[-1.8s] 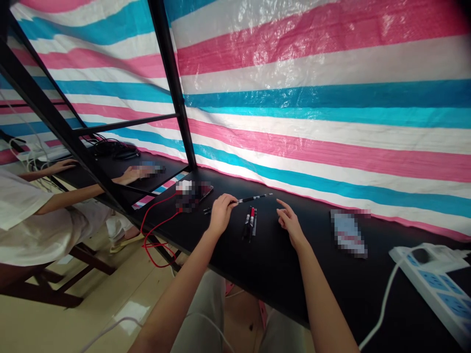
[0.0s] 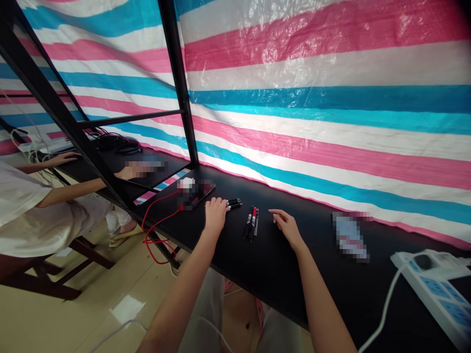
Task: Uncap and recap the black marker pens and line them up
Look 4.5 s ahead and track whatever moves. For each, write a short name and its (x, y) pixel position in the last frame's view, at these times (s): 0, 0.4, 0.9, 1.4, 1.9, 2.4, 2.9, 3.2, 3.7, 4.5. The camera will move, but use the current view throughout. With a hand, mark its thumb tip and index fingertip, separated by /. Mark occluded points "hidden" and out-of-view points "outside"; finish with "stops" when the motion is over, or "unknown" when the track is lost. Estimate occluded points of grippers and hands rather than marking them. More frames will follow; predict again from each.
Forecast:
black pen: (249, 223) (249, 223) (249, 223) (249, 221) (242, 213) (244, 208) (244, 207) (241, 205) (246, 207) (257, 208)
thin pen refill: (257, 224) (257, 224) (257, 224) (257, 225) (277, 217) (293, 221) (299, 233) (301, 225) (291, 215) (292, 213)
left hand: (229, 207)/(227, 207) (228, 207)/(226, 206) (241, 210)/(241, 209) (249, 222)/(251, 217) (245, 219)/(247, 213) (242, 211)/(246, 207) (242, 211)/(244, 209) (242, 209)/(243, 207) (247, 211)/(249, 206) (257, 210)/(258, 206)
right hand: (275, 215)/(270, 210) (274, 215)/(269, 211) (270, 219)/(265, 216) (262, 224)/(259, 223) (281, 220)/(281, 218) (296, 227)/(295, 229) (302, 230)/(296, 225) (301, 229)/(300, 214) (289, 220)/(285, 206) (299, 210)/(287, 208)

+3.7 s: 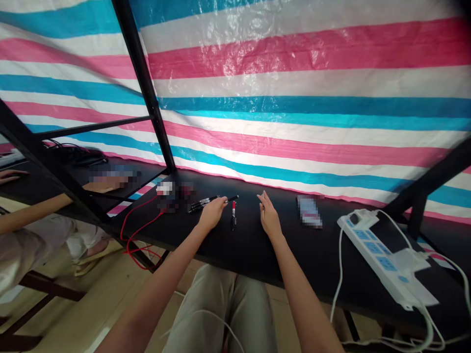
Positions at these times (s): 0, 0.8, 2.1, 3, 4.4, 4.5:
black pen: (225, 201) (235, 200) (211, 203) (207, 205) stops
red-grip pen: (233, 213) (233, 213) (233, 213) (247, 205) (255, 205) (256, 204)
thin pen refill: hidden hidden (235, 216) (262, 208) (282, 205) (281, 205)
left hand: (226, 203)/(228, 199) (235, 201)/(236, 198) (216, 202)/(217, 203) (245, 205)/(243, 204) (253, 205)/(254, 206) (254, 205)/(254, 206)
right hand: (262, 205)/(257, 195) (268, 195)/(260, 195) (240, 215)/(235, 213) (259, 206)/(261, 209) (286, 204)/(279, 202) (286, 204)/(280, 201)

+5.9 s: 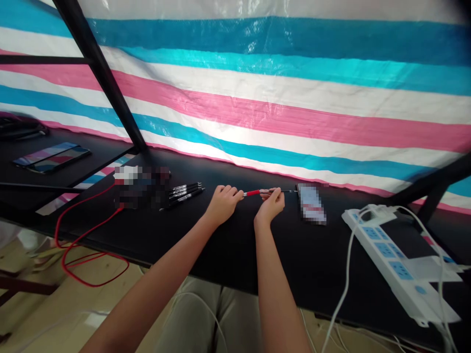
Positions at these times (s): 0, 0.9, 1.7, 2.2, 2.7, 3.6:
red-grip pen: (244, 195) (229, 187) (234, 191) (233, 192) (230, 192) (187, 205)
left hand: (243, 198)/(242, 198) (229, 190)/(229, 189) (234, 193)/(234, 194) (234, 194)/(233, 196) (230, 194)/(229, 197) (188, 205)/(188, 205)
right hand: (281, 188)/(270, 190) (393, 219)/(386, 217) unknown

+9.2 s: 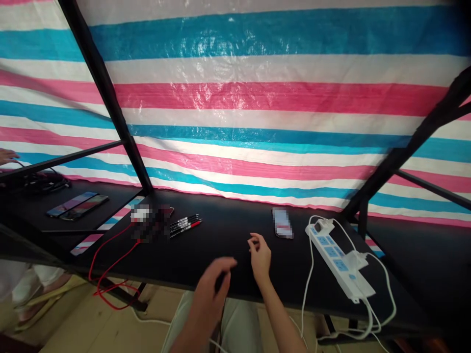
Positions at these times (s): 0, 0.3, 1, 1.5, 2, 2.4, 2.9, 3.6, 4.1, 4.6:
black pen: (185, 227) (185, 227) (185, 227) (185, 227) (185, 227) (185, 227) (185, 227) (189, 230) (217, 220) (227, 223)
red-grip pen: (188, 228) (191, 225) (211, 217) (235, 216) (224, 222) (220, 220) (229, 226) stops
thin pen refill: hidden hidden hidden hidden (245, 218) (241, 231) (234, 227) hidden hidden hidden
right hand: (252, 240)/(252, 234) (234, 221)/(232, 220) (232, 215)/(228, 215) (244, 208)/(238, 207) (251, 211)/(246, 210) (246, 213)/(242, 213) (233, 217)/(235, 212) (232, 221)/(229, 217) (228, 216)/(223, 213) (240, 211)/(238, 210)

